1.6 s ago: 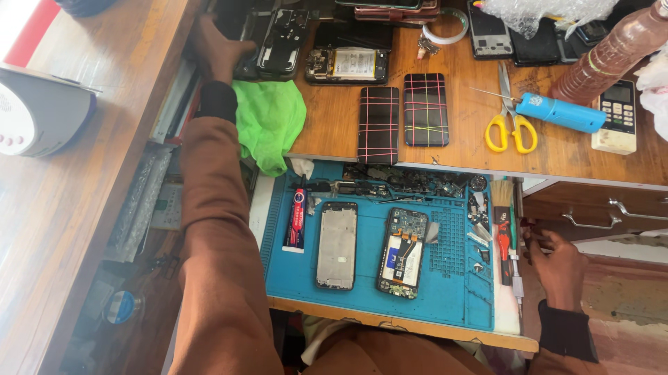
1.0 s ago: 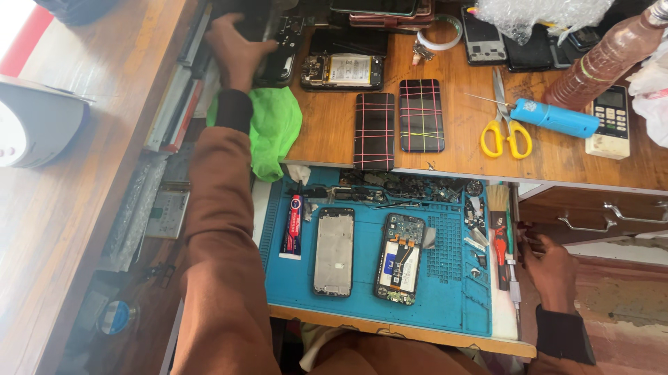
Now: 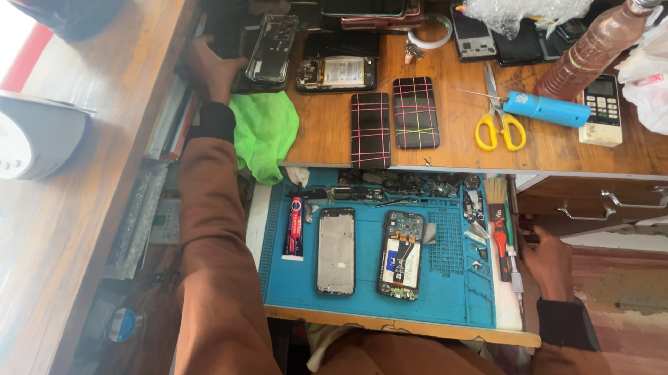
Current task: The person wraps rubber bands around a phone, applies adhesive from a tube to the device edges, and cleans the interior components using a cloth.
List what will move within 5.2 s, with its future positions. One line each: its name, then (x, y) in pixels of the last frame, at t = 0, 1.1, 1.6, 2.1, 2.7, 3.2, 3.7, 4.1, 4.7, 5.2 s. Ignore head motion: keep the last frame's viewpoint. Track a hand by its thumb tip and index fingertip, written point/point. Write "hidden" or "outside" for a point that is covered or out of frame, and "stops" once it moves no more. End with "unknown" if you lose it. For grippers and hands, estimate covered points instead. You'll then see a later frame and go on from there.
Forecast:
open phone with exposed battery: (402, 255) (402, 255) (412, 257) (421, 250) (431, 243) (443, 250) (475, 244) (440, 256) (437, 263) (437, 263)
gray-brown phone back cover: hidden hidden hidden hidden (411, 247) (419, 248) (390, 254) (373, 268) (388, 265) (394, 266)
blue phone motherboard: (406, 225) (406, 225) (412, 228) (419, 220) (425, 212) (438, 218) (469, 213) (435, 232) stops
left hand: (244, 57)/(207, 35) (339, 217)/(333, 223) (428, 314)/(405, 243) (439, 313)/(398, 233) (406, 248)/(415, 225) (405, 249)/(419, 230) (380, 250)/(388, 239) (371, 269)/(363, 254) (387, 262)/(375, 251) (389, 266)/(371, 249)
right hand: (515, 234)/(534, 226) (476, 226)/(476, 219) (421, 227)/(430, 216) (427, 231)/(428, 211) (423, 258)/(446, 216) (430, 278)/(459, 216) (459, 266)/(493, 211) (424, 281)/(453, 229) (454, 253)/(466, 232) (522, 193)/(528, 214)

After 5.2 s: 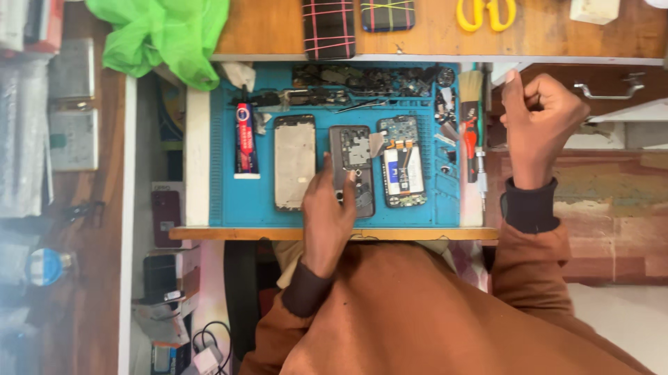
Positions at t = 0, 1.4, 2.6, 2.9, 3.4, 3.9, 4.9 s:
small white wiping cloth: hidden hidden (377, 137) (374, 125) (389, 122) (350, 128) (339, 144)
crumpled white tissue: (239, 75) (199, 108) (238, 90) stops
left hand: (349, 170)/(328, 151) (190, 105)/(184, 94) (408, 199)/(401, 168) (407, 198)/(401, 166) (403, 197)/(399, 170) (352, 169)/(340, 160) (344, 167)/(342, 164)
right hand: (508, 76)/(509, 103) (264, 107)/(213, 76) (401, 133)/(391, 129) (391, 127)/(388, 128) (400, 120)/(402, 121) (353, 159)/(340, 147) (349, 142)/(348, 139)

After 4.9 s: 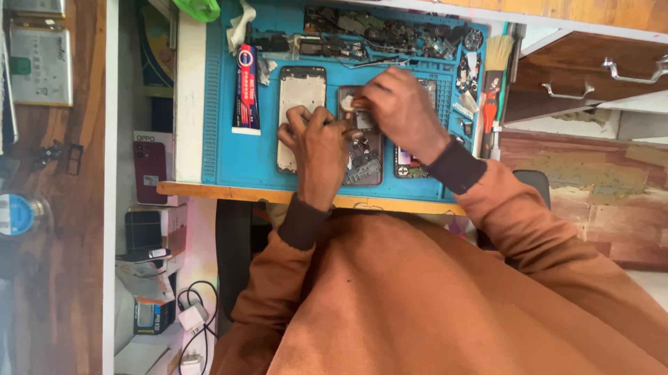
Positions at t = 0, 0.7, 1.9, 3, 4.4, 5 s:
small white wiping cloth: (353, 104) (360, 130) (387, 102) (370, 145) (363, 151) (376, 169)
tiny square camera module: hidden hidden hidden (357, 150) (353, 154) (370, 163)
left hand: (355, 131)/(354, 127) (348, 137)/(349, 126) (360, 150)/(363, 141) (353, 151)/(352, 140) (349, 148)/(354, 137) (362, 166)/(367, 151)
right hand: (364, 103)/(363, 99) (370, 124)/(364, 119) (407, 111)/(405, 105) (373, 137)/(368, 133) (368, 148)/(362, 129) (376, 160)/(376, 156)

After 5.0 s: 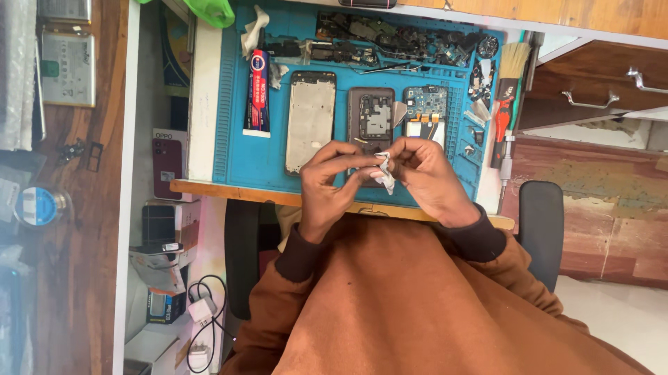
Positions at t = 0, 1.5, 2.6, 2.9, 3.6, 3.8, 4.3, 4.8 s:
open phone with exposed battery: (425, 127) (425, 127) (435, 126) (369, 139) (445, 137) (473, 125) (554, 144) (502, 140)
small white wiping cloth: (384, 173) (437, 197) stops
tiny square camera module: (378, 167) (331, 138) (331, 135) (328, 131) (358, 148) (360, 143) hidden hidden
blue phone motherboard: (426, 101) (426, 101) (437, 84) (419, 100) (371, 141) stops
left hand: (370, 170)/(376, 154) (335, 146)/(329, 130) (335, 139)/(329, 125) (332, 137)/(326, 123) (362, 154)/(358, 141) (366, 147)/(362, 136) (393, 159)/(393, 168) (389, 136)/(423, 151)
right hand: (385, 164)/(385, 160) (444, 159)/(440, 146) (437, 130)/(450, 112) (391, 149)/(393, 126) (463, 122)/(451, 117) (480, 119)/(468, 104) (510, 120)/(497, 97) (489, 122)/(472, 97)

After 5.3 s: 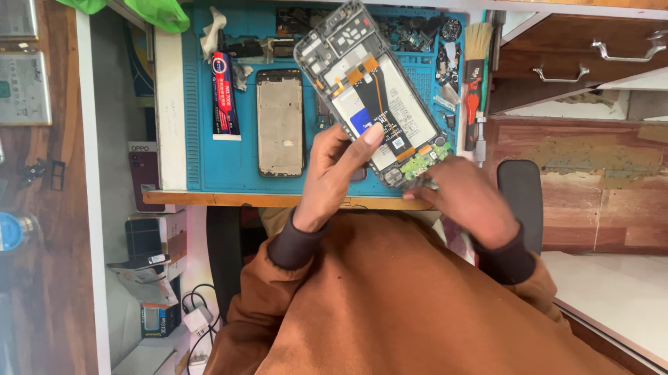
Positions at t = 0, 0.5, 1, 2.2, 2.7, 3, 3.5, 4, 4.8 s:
open phone with exposed battery: (372, 96) (364, 101) (357, 90) (355, 100) (318, 99) (316, 102) (326, 107) (328, 98) (336, 100)
small white wiping cloth: (420, 184) (461, 159) (391, 171) (430, 180) (440, 107) (419, 120) (418, 115) (411, 126) (460, 132)
left hand: (373, 134)/(382, 142) (347, 126)/(356, 158) (352, 120)/(368, 143) (351, 127)/(367, 147) (340, 137)/(349, 140) (343, 140)/(351, 142) (362, 144)/(366, 157) (355, 137)/(360, 148) (359, 139)/(365, 145)
right hand: (410, 191)/(420, 183) (472, 167)/(484, 146) (399, 169)/(397, 166) (430, 177)/(439, 180) (451, 125)/(438, 104) (441, 124)/(433, 112) (424, 111)/(434, 106) (407, 125)/(414, 95) (478, 122)/(475, 109)

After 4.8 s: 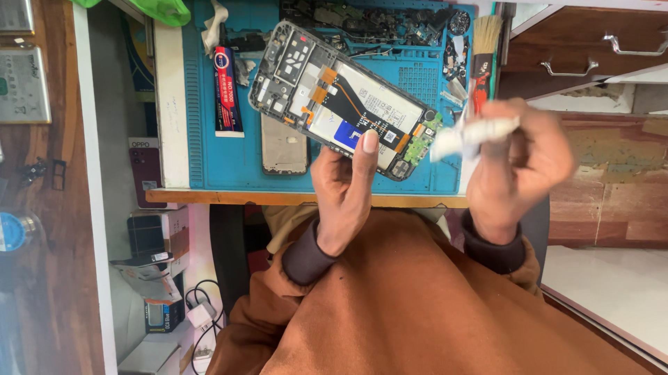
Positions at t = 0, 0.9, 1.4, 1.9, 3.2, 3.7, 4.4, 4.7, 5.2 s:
open phone with exposed battery: (344, 101) (352, 100) (399, 80) (429, 63) (478, 42) (487, 37) (466, 43) (345, 88) (334, 87)
small white wiping cloth: (472, 136) (432, 144) (413, 148) (413, 148) (413, 148) (413, 148) (413, 148) hidden hidden
blue phone motherboard: hidden hidden (340, 145) (335, 140) (421, 135) (420, 133) (420, 133) hidden hidden
left hand: (368, 141)/(373, 147) (365, 140)/(376, 141) (324, 128)/(319, 148) (350, 177)/(337, 171) (414, 134)/(396, 130) (401, 104)/(411, 95) (394, 92)/(415, 66) (301, 87)/(353, 57) (361, 113)/(337, 59)
right hand: (493, 127)/(489, 112) (454, 110)/(421, 106) (448, 123)/(436, 89) (468, 113)/(465, 81) (505, 107)/(500, 76) (512, 107)/(509, 69) (477, 119)/(487, 79) (379, 138)/(378, 100) (390, 132)/(382, 104)

